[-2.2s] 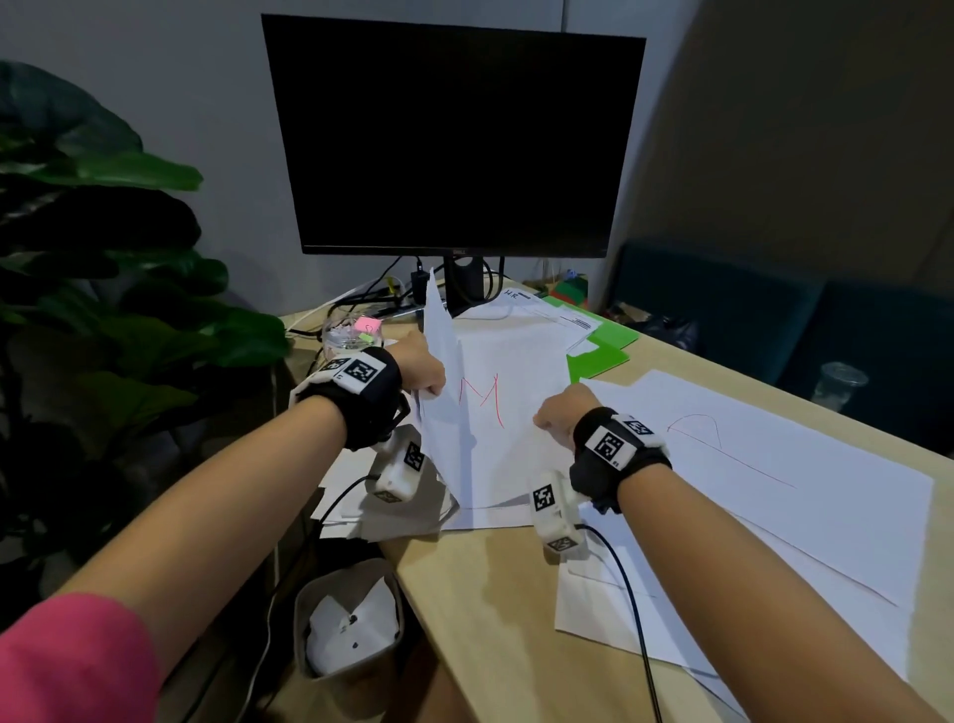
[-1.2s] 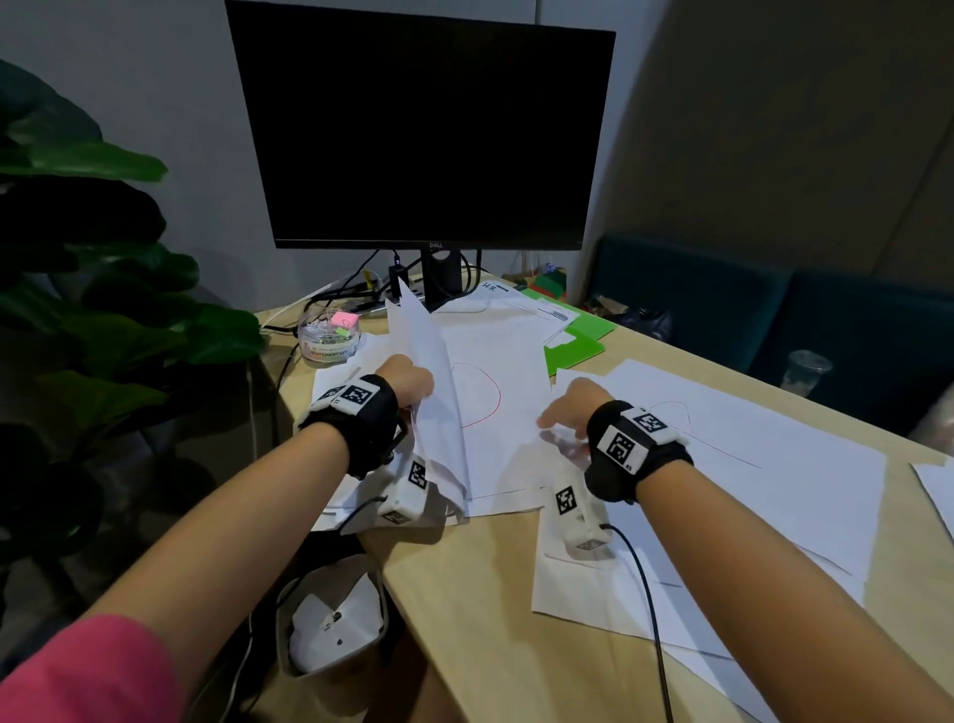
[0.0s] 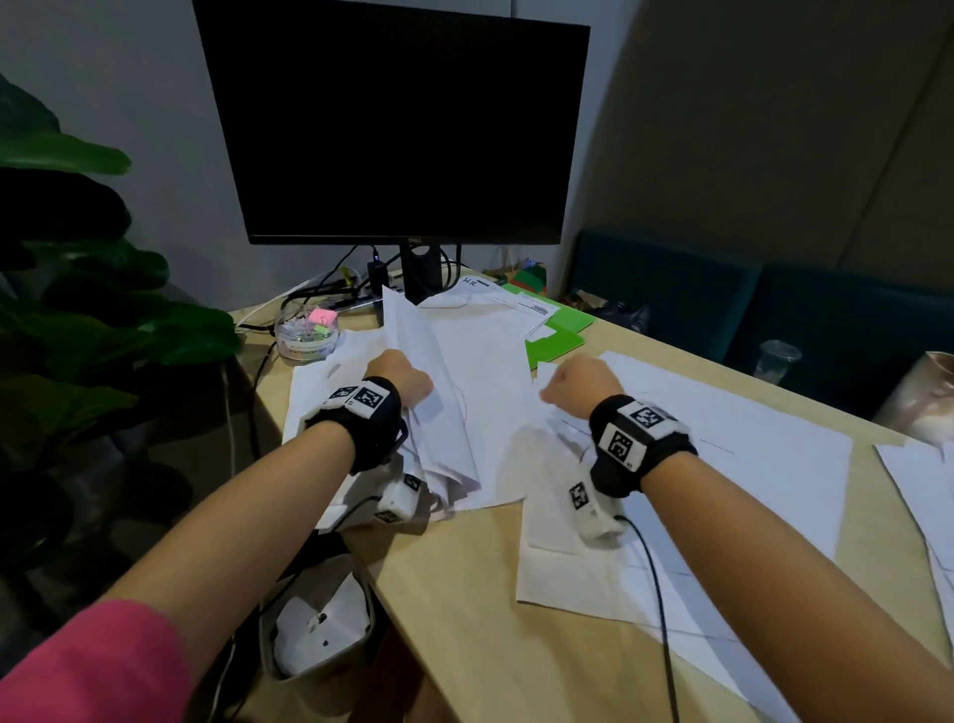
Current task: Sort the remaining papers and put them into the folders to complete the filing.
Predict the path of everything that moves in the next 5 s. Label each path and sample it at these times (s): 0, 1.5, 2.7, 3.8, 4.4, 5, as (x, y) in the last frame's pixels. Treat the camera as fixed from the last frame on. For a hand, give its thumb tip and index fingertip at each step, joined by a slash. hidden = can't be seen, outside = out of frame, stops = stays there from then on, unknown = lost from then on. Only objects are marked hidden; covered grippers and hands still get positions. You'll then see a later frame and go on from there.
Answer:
stack of white paper sheets: (425, 405) (438, 407) (388, 395) (409, 390) (436, 403) (443, 405)
sheet with red P: (708, 432) (646, 409) (512, 367) (472, 390) (496, 372) hidden
sheet with red 2: hidden (635, 414) (635, 414) (635, 414) (635, 414) (610, 455)
left hand: (418, 388)/(409, 390) (447, 401)/(426, 399) (380, 366)/(367, 347) (399, 353)/(399, 314) (431, 389)/(427, 394) (444, 384)/(434, 336)
right hand: (547, 391)/(561, 400) (666, 426)/(708, 415) (594, 332)/(599, 333) (524, 372)/(534, 366) (478, 381)/(474, 406) (637, 467)/(668, 461)

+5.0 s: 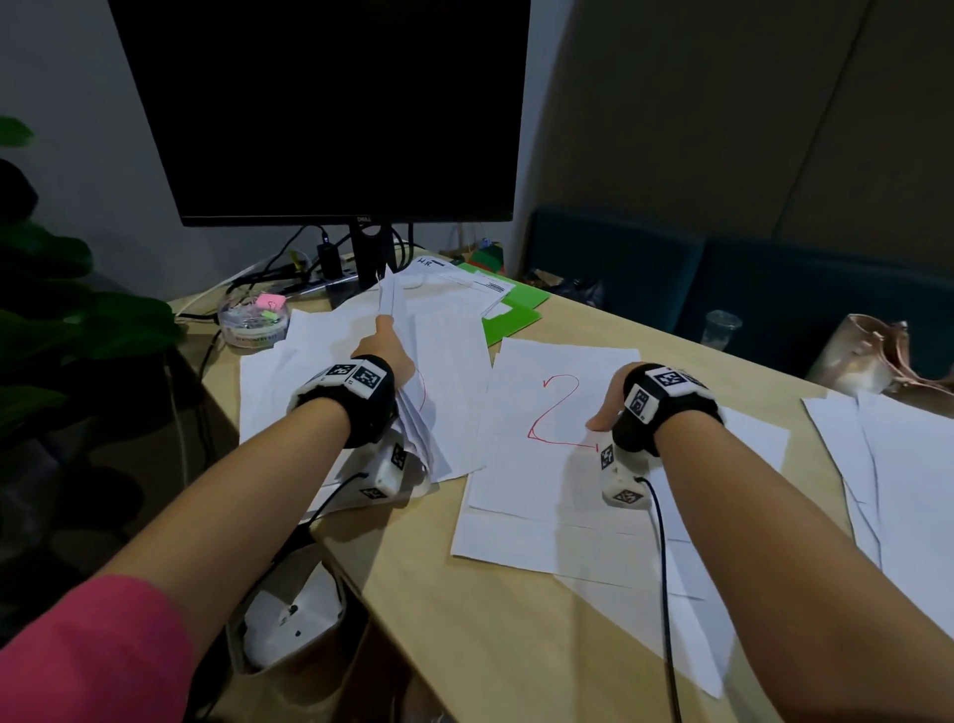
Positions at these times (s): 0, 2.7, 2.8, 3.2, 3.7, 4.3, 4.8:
stack of white paper sheets: (400, 385) (408, 386) (405, 385) (399, 386) (348, 385) (377, 393) (374, 390)
sheet with red 2: (563, 422) (807, 408) stops
sheet with red R: hidden (548, 462) (548, 462) (522, 452) (549, 272) (545, 203) (565, 217)
left hand: (399, 363)/(386, 315) (405, 369)/(389, 323) (403, 372)/(385, 327) (392, 374)/(373, 328) (347, 347)/(352, 305) (417, 354)/(390, 358) (467, 380)/(432, 361)

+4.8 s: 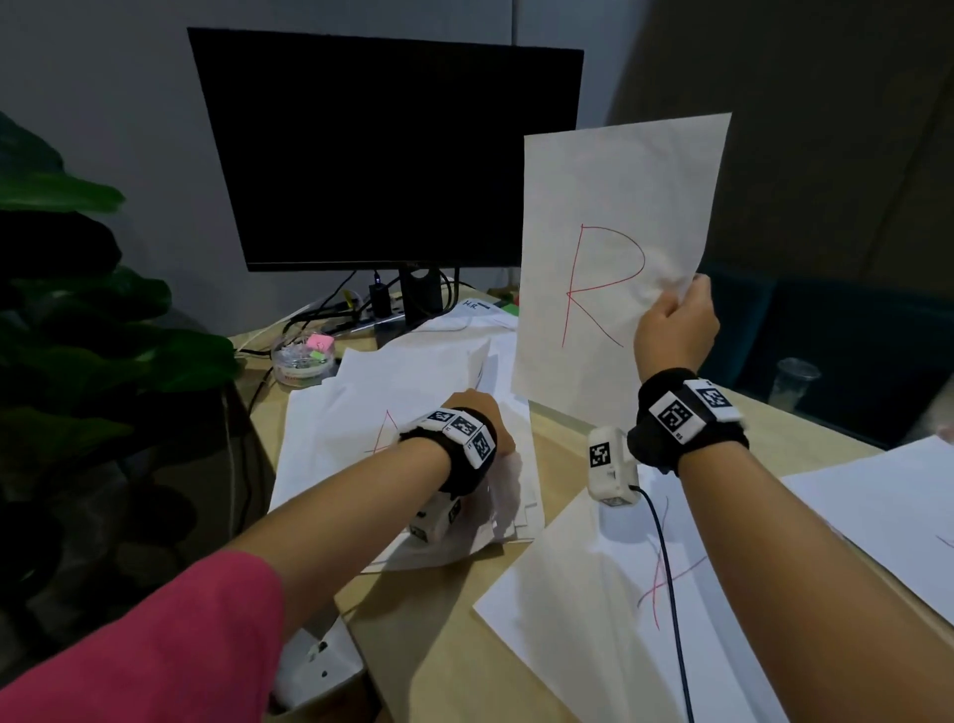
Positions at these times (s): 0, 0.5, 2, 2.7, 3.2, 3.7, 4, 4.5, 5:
stack of white paper sheets: (410, 440) (411, 443) (381, 426) (389, 431) (357, 425) (355, 429) (354, 426) (361, 432) (418, 432)
sheet with red R: (611, 276) (626, 271) (455, 422) (442, 457) hidden hidden hidden hidden hidden
sheet with red W: hidden hidden hidden hidden (456, 431) (449, 433) (448, 410) (582, 249) (554, 300)
left hand: (505, 435)/(470, 412) (487, 427)/(465, 416) (379, 399)/(384, 341) (419, 361)/(406, 388) (358, 385)/(354, 378) (348, 392)/(356, 383) (345, 386)/(349, 380) (368, 390)/(360, 385) (436, 417)/(426, 422)
right hand: (683, 298)/(672, 289) (702, 287)/(690, 282) (509, 406)/(497, 401) (418, 365)/(397, 403) (501, 428)/(507, 423) (466, 457)/(475, 461) (499, 386)/(492, 394) (630, 313)/(639, 287) (568, 385)/(554, 377)

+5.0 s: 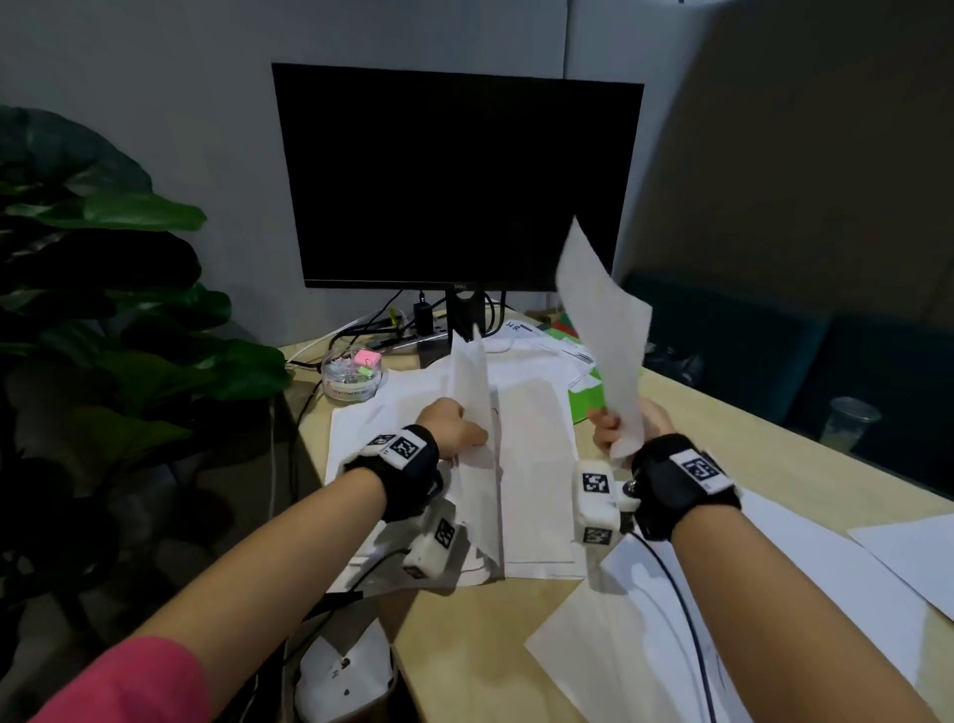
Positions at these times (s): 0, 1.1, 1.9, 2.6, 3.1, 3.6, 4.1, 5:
stack of white paper sheets: (465, 455) (449, 464) (427, 458) (442, 471) (393, 447) (390, 443) (406, 444) (418, 449)
sheet with red W: (607, 328) (583, 378) (525, 368) (509, 396) (577, 312) (552, 363) (511, 432) (503, 438)
left hand: (484, 440)/(474, 445) (437, 426)/(441, 385) (417, 407)/(406, 387) (430, 425)/(434, 420) (379, 394)/(393, 395) (375, 388)/(393, 385) (396, 392)/(411, 389) (405, 395)/(421, 397)
right hand: (619, 415)/(606, 407) (553, 414)/(509, 414) (589, 411)/(595, 412) (572, 412)/(559, 406) (602, 297)/(588, 290) (621, 372)/(614, 366) (588, 437)/(590, 431) (553, 447)/(573, 404)

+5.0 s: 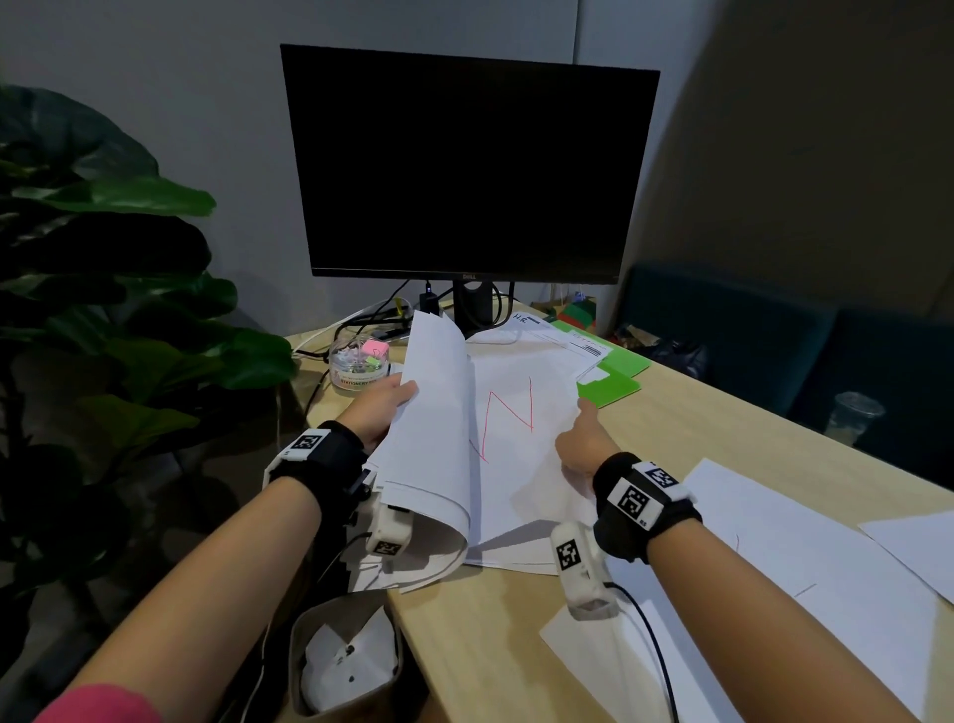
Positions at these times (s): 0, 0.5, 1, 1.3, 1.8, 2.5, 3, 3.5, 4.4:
stack of white paper sheets: (429, 440) (475, 446) (505, 459) (492, 460) (433, 454) (403, 457) (431, 449) (427, 454) (422, 459)
sheet with red W: (519, 429) (647, 377) (712, 465) (699, 469) stops
left hand: (416, 385)/(432, 387) (462, 405)/(466, 358) (507, 439)/(511, 442) (494, 443)/(511, 431) (426, 437)/(441, 426) (388, 445)/(393, 448) (439, 444)/(433, 441) (438, 433)/(411, 444) (428, 437)/(406, 442)
right hand: (564, 439)/(584, 396) (701, 425)/(729, 410) (787, 478)/(847, 455) (686, 430)/(690, 425) (535, 473)/(544, 466) (524, 461)/(523, 449) (433, 462)/(466, 430) (487, 457)/(498, 454) (446, 453)/(446, 462)

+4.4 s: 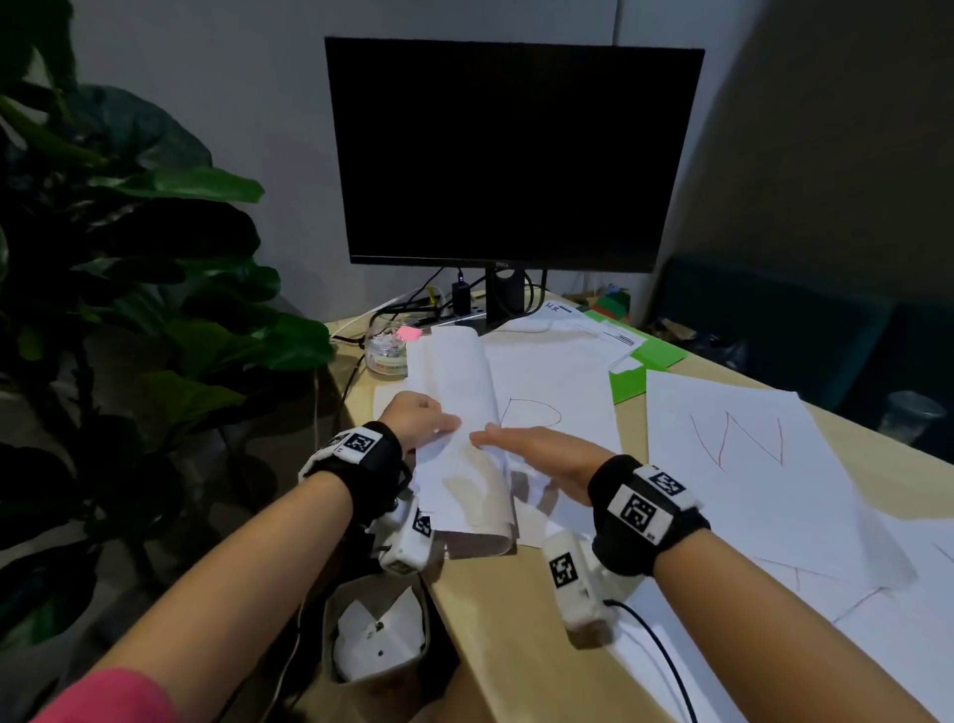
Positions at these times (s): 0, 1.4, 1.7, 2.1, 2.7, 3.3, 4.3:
stack of white paper sheets: (455, 440) (492, 434) (495, 433) (493, 438) (444, 437) (490, 429) (474, 433)
sheet with red S: hidden hidden hidden (545, 414) (535, 433) hidden hidden
left hand: (461, 419)/(439, 422) (512, 391)/(508, 420) (514, 396)/(516, 421) (500, 422)/(497, 429) (412, 426)/(425, 381) (533, 390)/(512, 417) (481, 396)/(488, 410)
right hand: (478, 432)/(478, 442) (503, 409)/(509, 430) (510, 417)/(515, 424) (541, 422)/(559, 380) (579, 417)/(578, 431) (504, 425)/(532, 436) (541, 412)/(549, 419)

